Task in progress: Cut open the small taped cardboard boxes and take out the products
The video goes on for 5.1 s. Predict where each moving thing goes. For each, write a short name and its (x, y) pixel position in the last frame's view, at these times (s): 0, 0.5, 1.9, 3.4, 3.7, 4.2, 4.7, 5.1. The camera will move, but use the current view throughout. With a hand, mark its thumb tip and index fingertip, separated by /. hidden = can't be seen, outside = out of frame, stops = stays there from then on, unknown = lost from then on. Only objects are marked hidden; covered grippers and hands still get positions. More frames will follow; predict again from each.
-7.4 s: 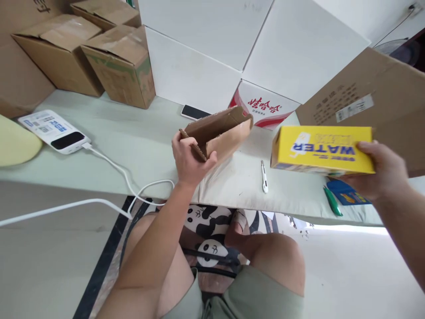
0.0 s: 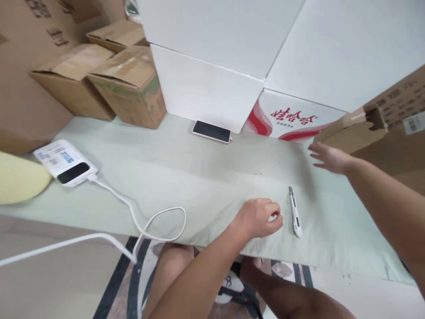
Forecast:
taped COCONUT cardboard box with green print: (131, 87) (131, 87) (197, 136) (220, 172) (224, 177) (245, 198) (255, 209) (255, 212)
white utility knife: (295, 213) (295, 213) (295, 213) (295, 213) (294, 207) (325, 198) outside (423, 260)
left hand: (278, 217)/(275, 220) (259, 217)/(256, 220) (179, 186)/(178, 181) (243, 187)/(232, 167) (245, 195)/(241, 168) (255, 216)/(243, 188) (264, 214)/(247, 194) (287, 222)/(265, 202)

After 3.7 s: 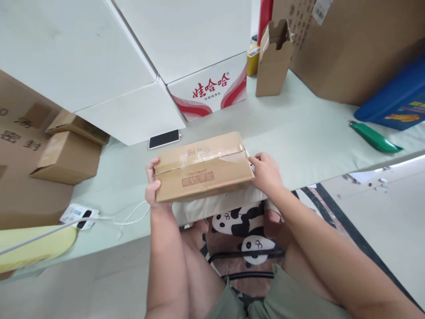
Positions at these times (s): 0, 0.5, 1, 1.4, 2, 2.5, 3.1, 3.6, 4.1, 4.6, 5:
taped COCONUT cardboard box with green print: (203, 168) (224, 175) (234, 179) stops
white utility knife: (250, 161) (260, 140) (297, 121) (255, 156) (254, 164) (248, 161) (248, 161) (254, 159) (245, 162) stops
left hand: (158, 180)/(155, 162) (162, 190)/(162, 175) (171, 185)/(169, 178) (179, 182)/(177, 176) stops
right hand: (250, 167)/(246, 164) (257, 153)/(253, 147) (269, 119)/(267, 119) (218, 163)/(219, 169) (218, 168)/(220, 175) (215, 165)/(215, 172) (216, 165)/(220, 173) (225, 162)/(229, 170) (217, 165)/(225, 160) (218, 163)/(229, 152) (217, 165)/(228, 153)

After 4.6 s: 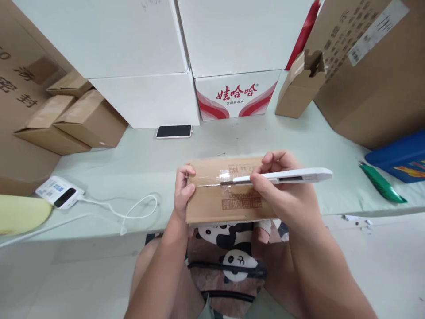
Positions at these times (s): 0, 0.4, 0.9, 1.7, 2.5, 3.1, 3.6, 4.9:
white utility knife: (279, 177) (279, 179) (280, 180) (279, 179) (280, 180) (296, 181) (288, 184) (294, 171)
right hand: (250, 176)/(264, 167) (249, 178)/(263, 168) (251, 180)/(263, 168) (249, 177)/(263, 168) (253, 181)/(265, 173) (263, 179)/(275, 175) (255, 183)/(264, 181) (257, 171)/(265, 179)

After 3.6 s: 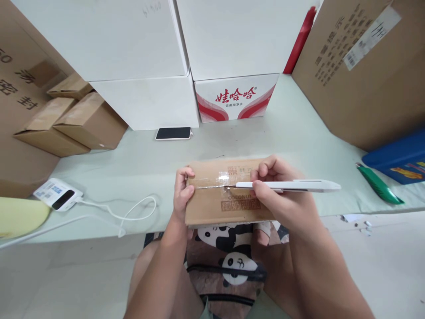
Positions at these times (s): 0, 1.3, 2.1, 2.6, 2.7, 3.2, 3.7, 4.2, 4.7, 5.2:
taped COCONUT cardboard box with green print: (236, 191) (237, 191) (238, 191) (241, 191) (242, 191) (241, 192) (239, 192) (228, 188) (220, 187) (223, 188)
white utility knife: (286, 186) (291, 173) (314, 177) (379, 207) (382, 207) (308, 180) (302, 176) (295, 171) stops
left hand: (193, 187)/(189, 179) (193, 187)/(189, 178) (193, 186)/(189, 178) (194, 186)/(189, 177) (194, 185)/(189, 177) (189, 184)/(189, 175) (188, 182)/(189, 172) (177, 184)/(178, 171) (162, 190)/(166, 175) (169, 188)/(172, 175)
right hand: (253, 185)/(262, 183) (255, 173)/(263, 181) (281, 171)/(290, 176) (374, 187)/(385, 198) outside/(412, 203) (283, 187)/(282, 185) (295, 181)/(286, 175) (282, 184)/(275, 173) (276, 184)/(263, 168) (277, 185)/(265, 166)

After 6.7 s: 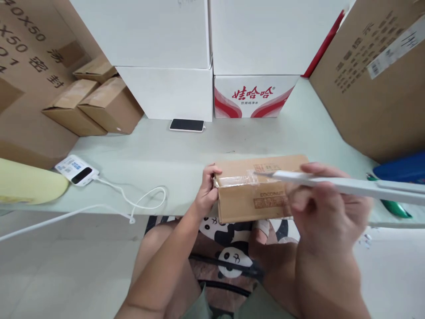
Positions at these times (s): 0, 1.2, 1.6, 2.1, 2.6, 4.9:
taped COCONUT cardboard box with green print: (266, 189) (271, 189) (270, 189) (268, 189) (272, 188) (242, 188)
white utility knife: (345, 185) (276, 177) (298, 177) (333, 175) (379, 183) hidden
left hand: (219, 188)/(216, 174) (222, 190)/(222, 173) (223, 189)/(222, 173) (220, 191)/(222, 173) (222, 187)/(220, 172) (189, 171)/(212, 179)
right hand: (317, 178)/(307, 172) (246, 179)/(242, 188) (268, 175)/(263, 186) (299, 174)/(299, 179) (361, 179)/(362, 184) (300, 188)/(261, 194)

